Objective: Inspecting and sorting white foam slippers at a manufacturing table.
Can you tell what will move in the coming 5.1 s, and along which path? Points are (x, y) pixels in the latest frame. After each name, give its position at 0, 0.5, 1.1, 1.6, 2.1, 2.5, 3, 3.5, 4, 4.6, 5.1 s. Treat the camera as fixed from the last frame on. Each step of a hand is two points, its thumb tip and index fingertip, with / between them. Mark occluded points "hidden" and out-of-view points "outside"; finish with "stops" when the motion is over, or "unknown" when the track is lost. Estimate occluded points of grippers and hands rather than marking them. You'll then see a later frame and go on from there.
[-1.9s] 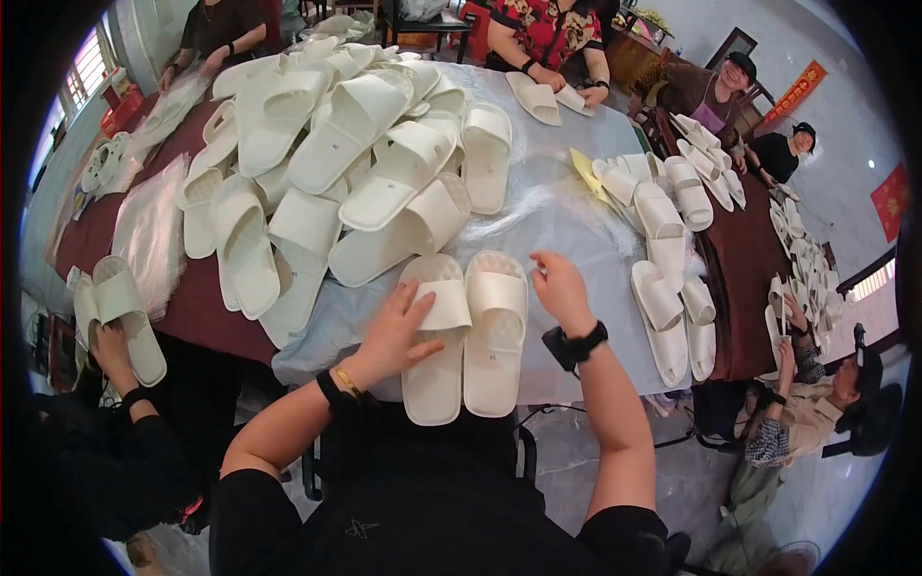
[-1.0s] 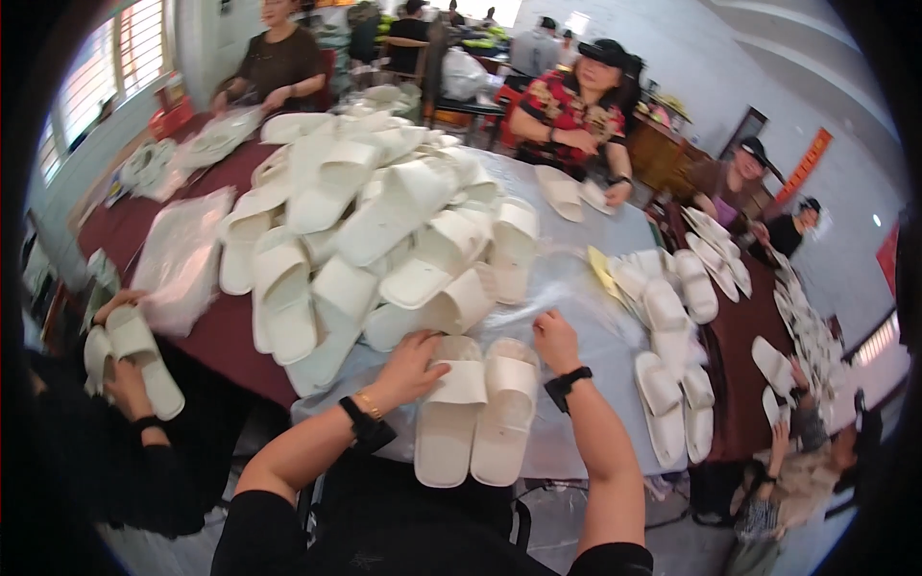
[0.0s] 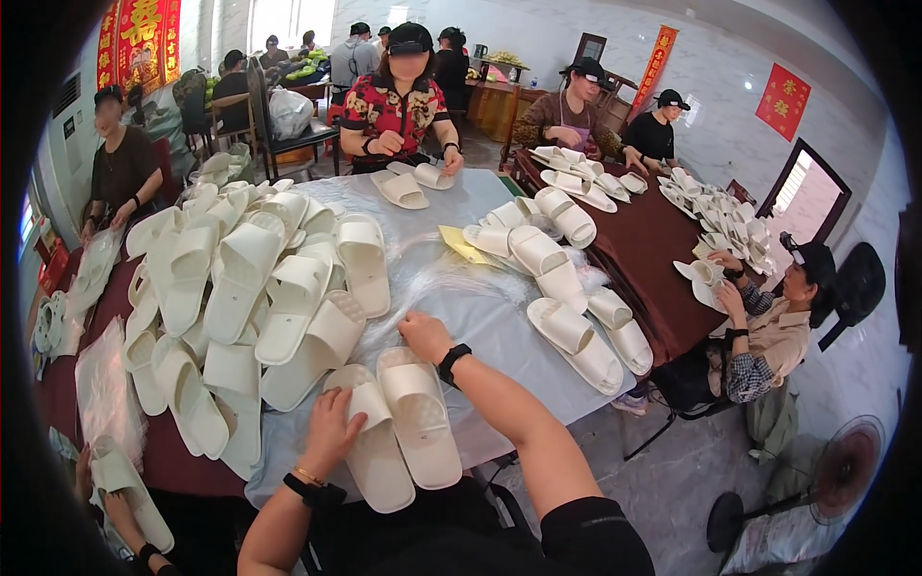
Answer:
thin clear plastic tie: hidden (402, 312) (407, 302) (454, 236) (514, 141) (485, 171) (435, 453) (446, 489) (450, 491) (407, 465) (396, 449)
left hand: (362, 418)/(346, 392) (364, 420)/(347, 392) (365, 419)/(348, 392) (369, 420)/(349, 393) (372, 422)/(352, 393) (367, 424)/(350, 396) (348, 407)/(339, 385) (333, 409)/(330, 391) (331, 409)/(329, 392) (320, 397)/(330, 384) (326, 395)/(326, 395)
right hand: (406, 334)/(404, 332) (406, 321)/(407, 323) (409, 309)/(410, 311) (466, 215)/(465, 221) (526, 127)/(530, 131) (486, 163)/(486, 170) (436, 453)/(439, 458) (447, 490)/(448, 496) (452, 493)/(451, 499) (406, 460)/(405, 467) (396, 448)/(398, 455)

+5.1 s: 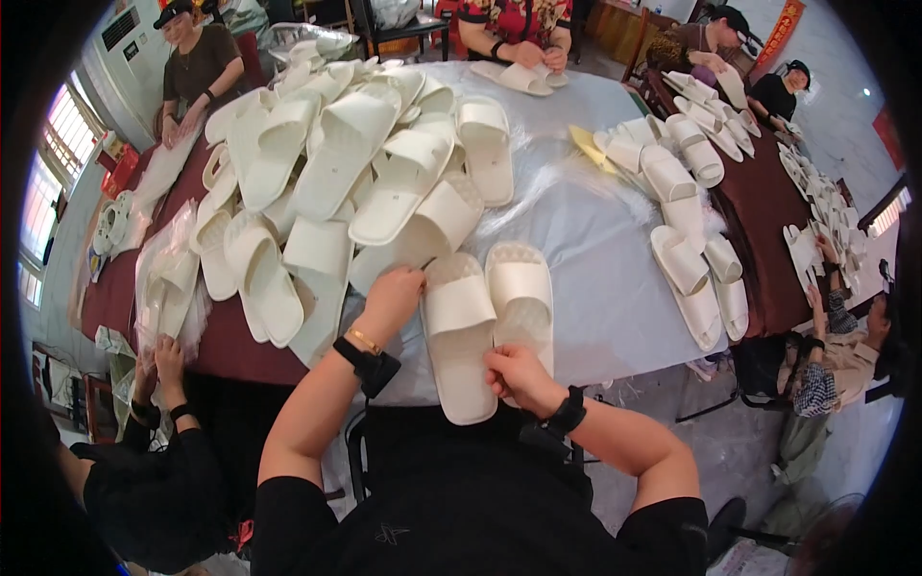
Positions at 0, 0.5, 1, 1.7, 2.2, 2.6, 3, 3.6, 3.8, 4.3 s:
white foam slipper: (521, 310) (521, 310) (521, 310) (521, 328) (521, 327) (520, 340) (512, 353) stops
thin dark needle tool: (428, 264) (423, 277) (456, 253) hidden hidden hidden hidden hidden hidden hidden
thin clear plastic tie: (486, 359) hidden hidden hidden hidden hidden hidden (492, 267) stops
left hand: (419, 288)/(419, 288) (417, 294)/(413, 292) (455, 260)/(453, 261) (511, 268)/(507, 265) (521, 261)/(519, 260) (514, 259)/(510, 260) (493, 265)/(494, 265) (486, 267)/(488, 266) stops
right hand: (486, 358)/(485, 365) (524, 380)/(524, 382) (511, 391)/(510, 385) (515, 335)/(509, 318) (518, 339)/(511, 323) (541, 287)/(537, 263) (498, 270)/(497, 261) (505, 272)/(504, 269) stops

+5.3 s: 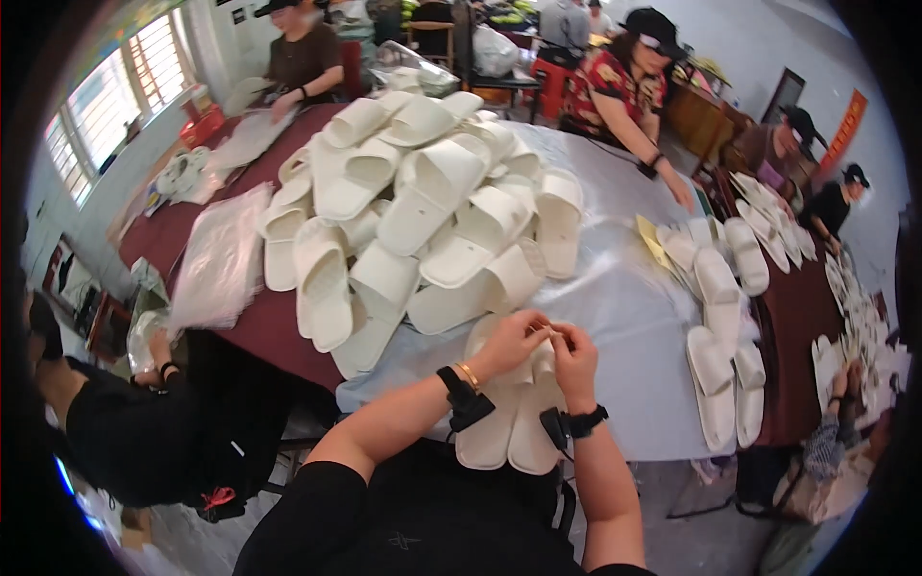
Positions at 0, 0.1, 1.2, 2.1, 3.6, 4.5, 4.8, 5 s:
white foam slipper: (490, 420) (490, 420) (490, 386) (472, 322) (298, 257) stops
white foam slipper: (537, 413) (537, 413) (547, 392) (519, 384) (372, 236) stops
white foam slipper: (712, 386) (712, 386) (712, 386) (712, 386) (598, 371) (512, 399) (511, 403) (501, 396)
white foam slipper: hidden hidden hidden hidden (636, 345) (571, 377) (571, 385) (554, 389)
left hand: (545, 333)/(544, 329) (541, 328)/(540, 324) (511, 415)/(491, 400) (496, 361)/(472, 367) (542, 481)/(557, 411) (502, 334)/(500, 314) (507, 402)/(504, 357) (502, 396)/(497, 352)
right hand: (553, 337)/(553, 330) (552, 336)/(551, 328) (590, 362)/(592, 353) (606, 371)/(594, 373) (642, 359)/(633, 373) (569, 398)/(574, 396) (607, 379)/(623, 363) (567, 394)/(581, 373)

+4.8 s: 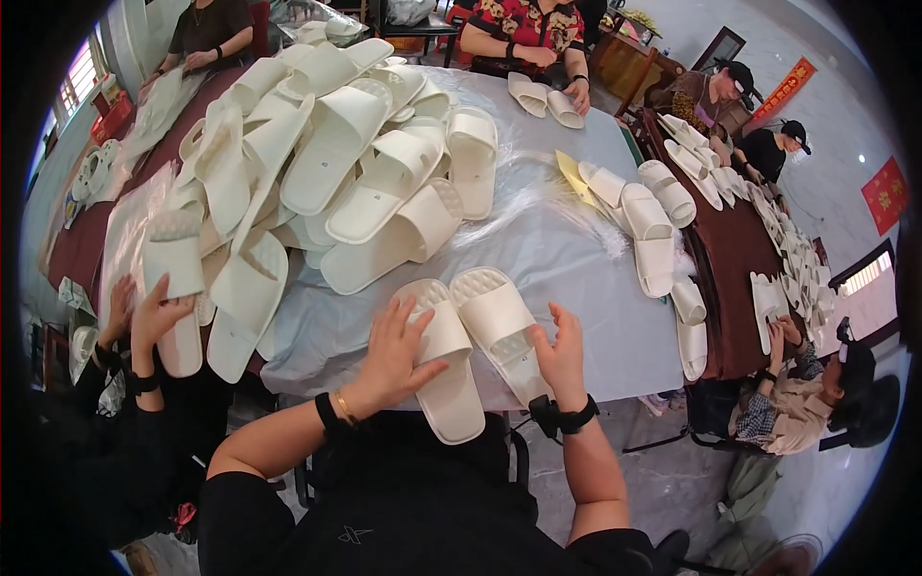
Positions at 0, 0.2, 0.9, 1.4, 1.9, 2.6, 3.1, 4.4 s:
white foam slipper: (441, 360) (430, 352) (420, 356) stops
white foam slipper: (503, 334) (485, 340) stops
thin clear plastic tie: hidden hidden hidden (509, 255) (577, 249) (494, 406) (440, 377) (440, 403)
left hand: (437, 359)/(427, 311) (432, 353)/(420, 306) (422, 350)/(416, 306) (420, 350)/(418, 307) (420, 351)/(417, 308) (396, 318)/(394, 295) (402, 302)/(400, 299) (403, 296)/(402, 295)
right hand: (541, 325)/(555, 307) (500, 344)/(512, 320) (515, 254)/(511, 250) (510, 270)/(513, 268) (590, 237)/(589, 240) (495, 414)/(499, 412) (437, 383)/(443, 385) (440, 407)/(446, 405)

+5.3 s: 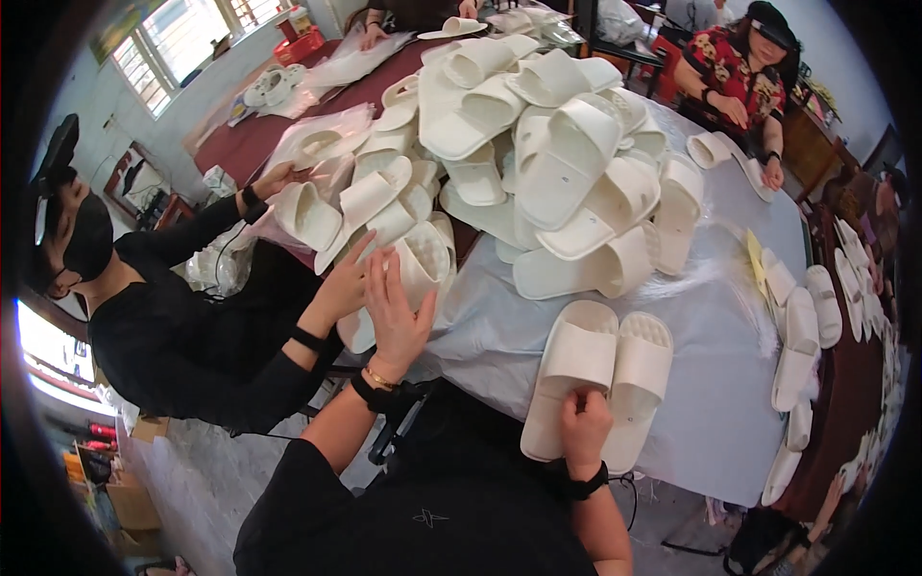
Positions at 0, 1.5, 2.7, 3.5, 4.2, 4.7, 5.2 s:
white foam slipper: (635, 390) (635, 390) (630, 387) (622, 402) (613, 395) stops
left hand: (429, 295)/(399, 257) (584, 318)/(577, 310) (647, 335)/(646, 333) (639, 333)/(640, 330) (626, 323)/(627, 328) stops
right hand: (573, 395)/(577, 397) (565, 394)/(570, 391) (622, 400)/(622, 387) (635, 334)/(639, 317) (637, 338)/(638, 329) stops

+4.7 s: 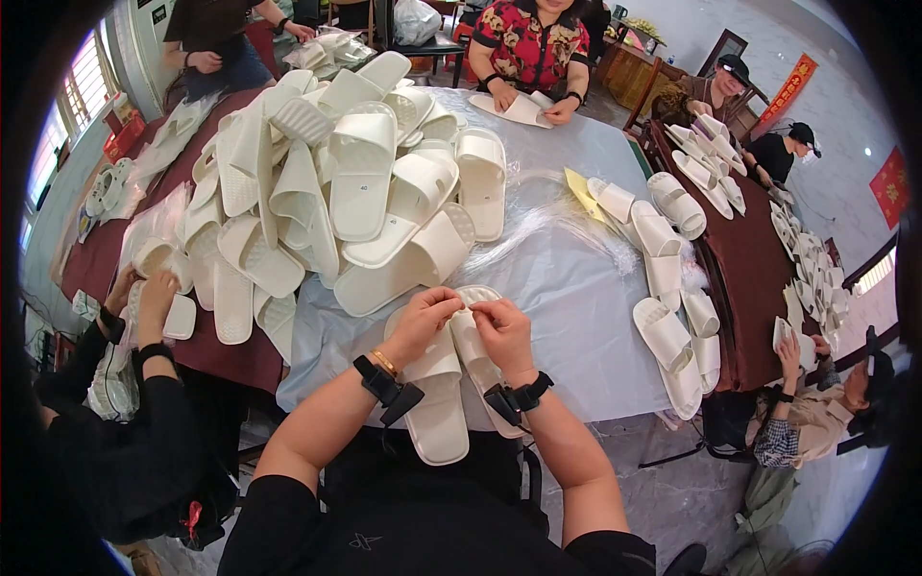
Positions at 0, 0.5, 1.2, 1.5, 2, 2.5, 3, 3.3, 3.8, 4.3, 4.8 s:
white foam slipper: (434, 393) (434, 393) (434, 393) (434, 393) (434, 393) (434, 393) (434, 393) (434, 393) (411, 386) (445, 386) (410, 138)
white foam slipper: (486, 367) (486, 367) (486, 367) (486, 367) (486, 367) (486, 367) (486, 367) (487, 362) (497, 350) (507, 330) (468, 144)
left hand: (458, 301)/(462, 304) (458, 302)/(460, 307) (462, 310)/(462, 314) (463, 313)/(464, 317) (467, 315)/(465, 318) (467, 324)/(465, 319) (466, 327)/(464, 324) (464, 318)/(461, 312) (393, 362)/(394, 344) (394, 375)/(394, 361) (393, 374)/(393, 365)
right hand: (478, 312)/(474, 306) (479, 313)/(474, 308) (474, 316)/(474, 314) (475, 317)/(476, 316) (476, 313)/(475, 309) (470, 324)/(473, 318) (470, 330)/(473, 324) (482, 331)/(484, 319) (457, 400)/(484, 371) (491, 366)/(495, 350) (451, 142)/(468, 140)

